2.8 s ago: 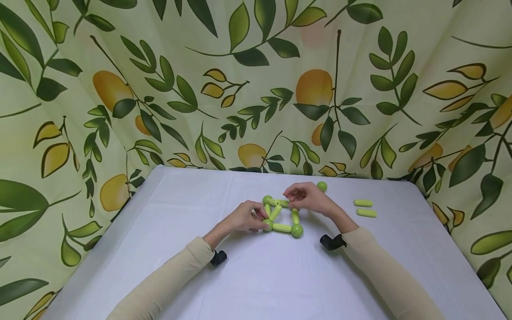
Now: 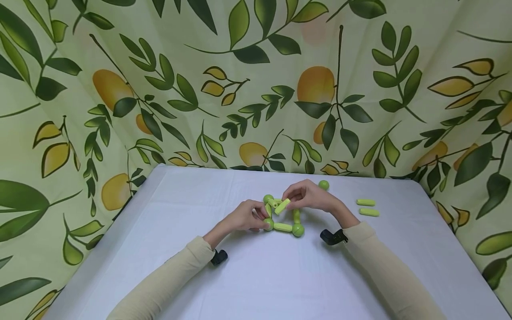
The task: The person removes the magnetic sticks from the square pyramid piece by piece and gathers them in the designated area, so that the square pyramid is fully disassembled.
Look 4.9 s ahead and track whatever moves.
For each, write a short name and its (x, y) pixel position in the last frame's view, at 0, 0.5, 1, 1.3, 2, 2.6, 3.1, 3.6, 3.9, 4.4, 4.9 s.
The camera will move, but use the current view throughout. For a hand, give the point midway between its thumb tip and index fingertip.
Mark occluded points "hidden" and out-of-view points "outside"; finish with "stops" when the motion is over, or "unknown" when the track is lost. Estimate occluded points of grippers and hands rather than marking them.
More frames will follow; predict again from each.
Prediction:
light green magnetic stick: (282, 206) (302, 209) (316, 209) (325, 209) (352, 218) (371, 224) stops
right hand: (288, 206) (307, 209) (324, 211) (333, 212) (361, 221) (380, 226) (383, 226) (382, 225) (384, 224) (367, 210) (327, 206)

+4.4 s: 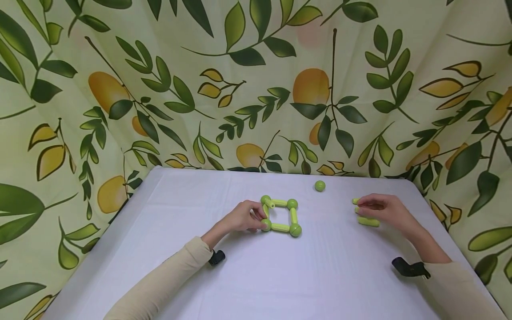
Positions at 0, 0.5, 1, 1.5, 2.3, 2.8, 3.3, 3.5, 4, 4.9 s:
left hand: (267, 227) (267, 226) (267, 226) (261, 214) (269, 201) stops
right hand: (363, 209) (323, 205) (297, 205) (286, 205) (274, 207) (273, 208) (274, 205) (274, 203) (275, 200) (276, 198)

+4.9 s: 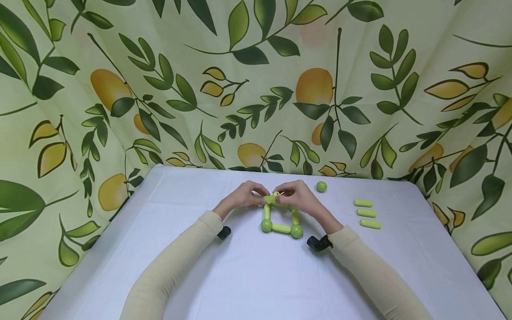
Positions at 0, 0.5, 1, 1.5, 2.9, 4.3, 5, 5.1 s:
light green magnetic stick: (274, 196) (283, 205) (306, 208) (329, 211) (376, 235) stops
right hand: (278, 198) (290, 204) (312, 209) (336, 213) (388, 237) (387, 228) (354, 217) (350, 216)

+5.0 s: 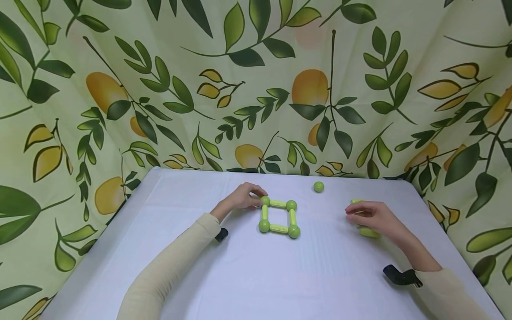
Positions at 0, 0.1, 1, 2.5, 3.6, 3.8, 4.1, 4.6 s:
light green magnetic stick: (293, 218) (293, 218) (293, 218) (292, 217) (293, 214) (297, 214) (307, 215) (332, 212)
left hand: (267, 202) (268, 202) (268, 203) (295, 206) stops
right hand: (351, 216) (347, 215) (308, 214) (296, 220) (297, 220) (300, 219) (310, 219) (336, 215)

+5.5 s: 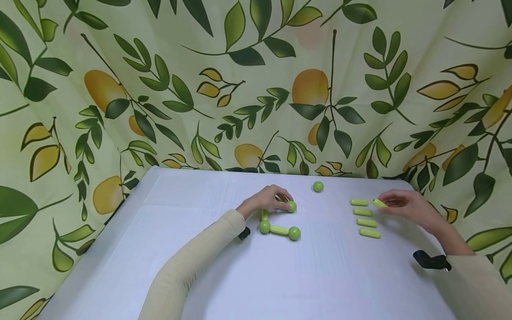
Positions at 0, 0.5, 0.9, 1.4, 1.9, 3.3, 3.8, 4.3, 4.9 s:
light green magnetic stick: (380, 204) (386, 207) (386, 206) (384, 205) (388, 206) stops
left hand: (294, 206) (295, 207) (295, 207) (294, 206) (294, 206) (280, 206) stops
right hand: (385, 206) (390, 210) (388, 208) (387, 208) (391, 208) (364, 192) (327, 204) (309, 205) (294, 207)

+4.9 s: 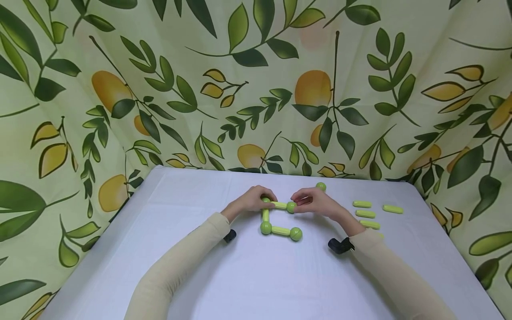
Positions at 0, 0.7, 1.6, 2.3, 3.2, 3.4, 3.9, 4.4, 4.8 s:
green magnetic ball: (291, 207) (291, 207) (298, 206) (311, 202) (311, 203) (311, 203) (312, 204) hidden hidden
right hand: (296, 207) (289, 211) (296, 207) (311, 203) (311, 202) (311, 200) (298, 195) (284, 200) (279, 205)

